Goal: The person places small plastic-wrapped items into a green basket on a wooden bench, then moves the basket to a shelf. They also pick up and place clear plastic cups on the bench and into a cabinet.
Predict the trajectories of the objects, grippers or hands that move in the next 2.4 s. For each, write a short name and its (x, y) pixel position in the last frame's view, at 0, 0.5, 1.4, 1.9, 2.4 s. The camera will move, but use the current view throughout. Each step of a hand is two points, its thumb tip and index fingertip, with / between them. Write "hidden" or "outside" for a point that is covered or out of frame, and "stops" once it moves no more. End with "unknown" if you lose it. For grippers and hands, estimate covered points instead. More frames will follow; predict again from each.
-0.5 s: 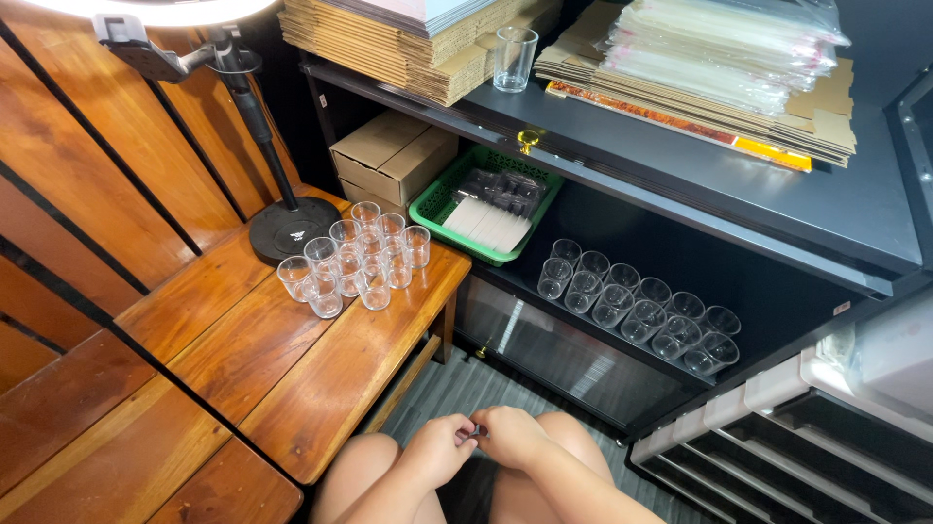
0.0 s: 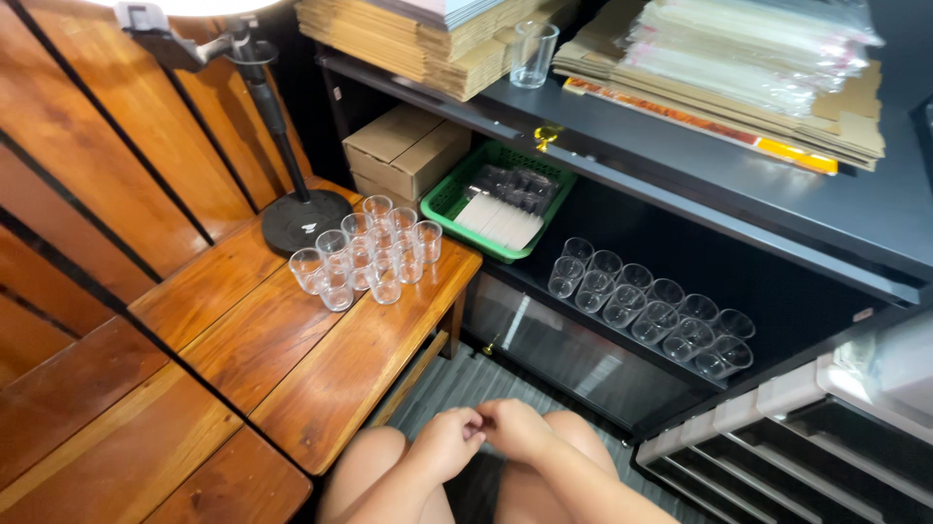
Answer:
clear plastic cup: (334, 288) (334, 288) (330, 288) (365, 247) (530, 109)
left hand: (481, 437)/(481, 426) (395, 345)/(396, 336) (330, 308)/(311, 292) (369, 280)/(340, 243) (522, 153)/(505, 98)
right hand: (481, 434)/(480, 431) (398, 344)/(396, 333) (335, 322)/(353, 281) (384, 288)/(393, 239) (541, 158)/(551, 101)

